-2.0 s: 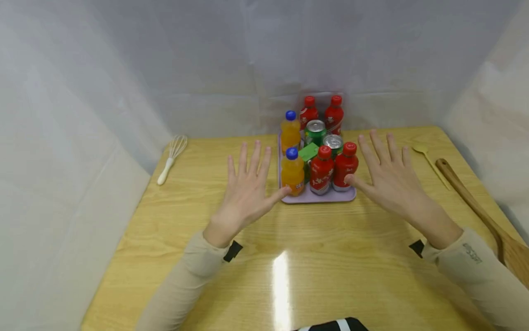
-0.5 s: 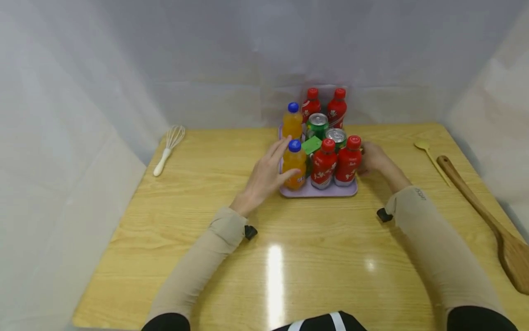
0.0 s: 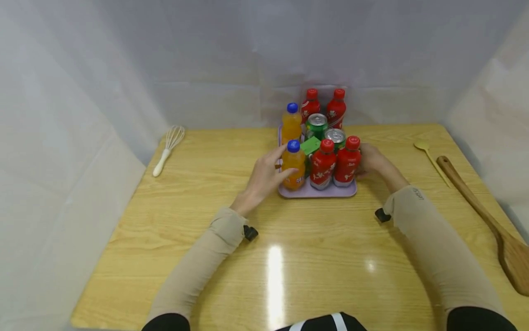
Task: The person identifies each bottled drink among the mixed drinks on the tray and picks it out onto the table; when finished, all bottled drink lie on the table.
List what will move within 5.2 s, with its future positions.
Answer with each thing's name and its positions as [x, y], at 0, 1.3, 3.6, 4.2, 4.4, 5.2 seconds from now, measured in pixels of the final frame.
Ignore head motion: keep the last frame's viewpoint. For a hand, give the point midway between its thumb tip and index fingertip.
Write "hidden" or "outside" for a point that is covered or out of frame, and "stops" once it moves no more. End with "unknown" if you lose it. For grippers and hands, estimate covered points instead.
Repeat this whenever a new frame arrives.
orange drink bottle with blue cap: [293, 167] [263, 145] [220, 123] stops
left hand: [287, 156] [256, 135] [212, 114] [209, 113] [207, 103] [283, 118]

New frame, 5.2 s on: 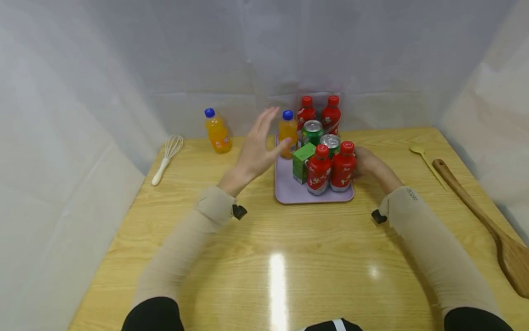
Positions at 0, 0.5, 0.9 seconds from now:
left hand: [278, 124] [308, 153] [312, 161]

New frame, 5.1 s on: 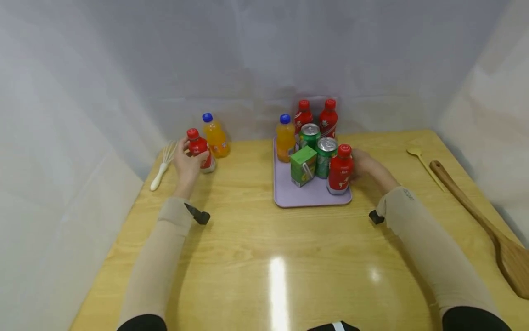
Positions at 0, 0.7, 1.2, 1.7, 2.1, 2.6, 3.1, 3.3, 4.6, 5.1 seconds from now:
red drink bottle with red cap: [341, 171] [341, 171] [341, 171] [341, 171] [341, 171] [341, 170] [344, 172] [342, 172] [316, 170] [285, 160]
left hand: [195, 144] [193, 144] [225, 121] [304, 135] [331, 153] [334, 163] [337, 166] [336, 165] [306, 163] [276, 152]

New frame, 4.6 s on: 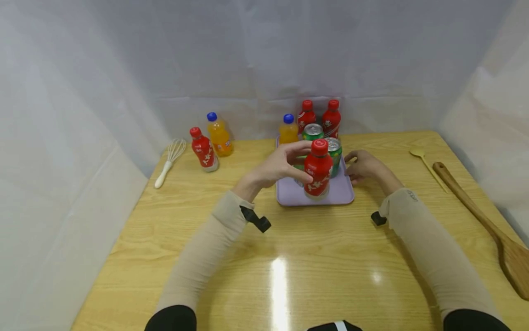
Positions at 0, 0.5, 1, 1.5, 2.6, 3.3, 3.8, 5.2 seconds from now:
red drink bottle with red cap: [318, 170] [287, 159] [262, 154] [245, 155] [206, 161] [201, 168] stops
left hand: [308, 162] [279, 152] [253, 147] [236, 149] [200, 157] [195, 161] [192, 155] [270, 121]

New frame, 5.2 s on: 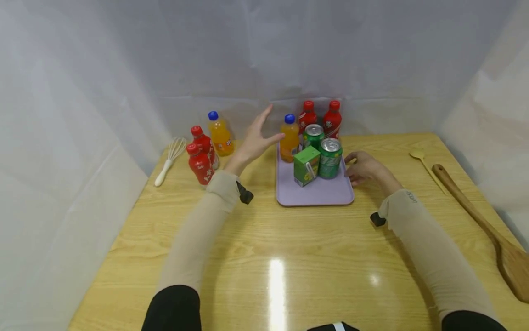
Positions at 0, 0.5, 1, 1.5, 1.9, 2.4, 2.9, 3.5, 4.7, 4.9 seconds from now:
orange drink bottle with blue cap: [289, 139] [289, 139] [289, 139] [289, 140] [286, 140] [280, 135] [273, 130] [257, 125] [252, 135] [253, 135]
left hand: [271, 121] [281, 126] [285, 129] [284, 129] [281, 129] [274, 124] [265, 120] [249, 114] [241, 122] [241, 121]

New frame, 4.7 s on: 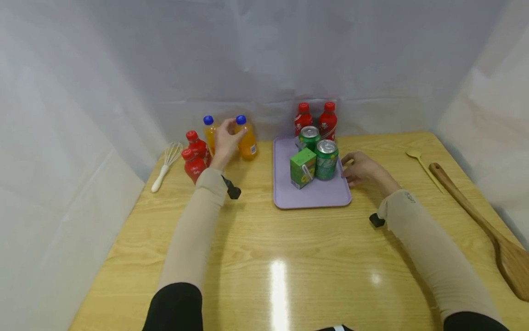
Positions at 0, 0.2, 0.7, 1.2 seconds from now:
left hand: [236, 125] [236, 125] [260, 110] [286, 113]

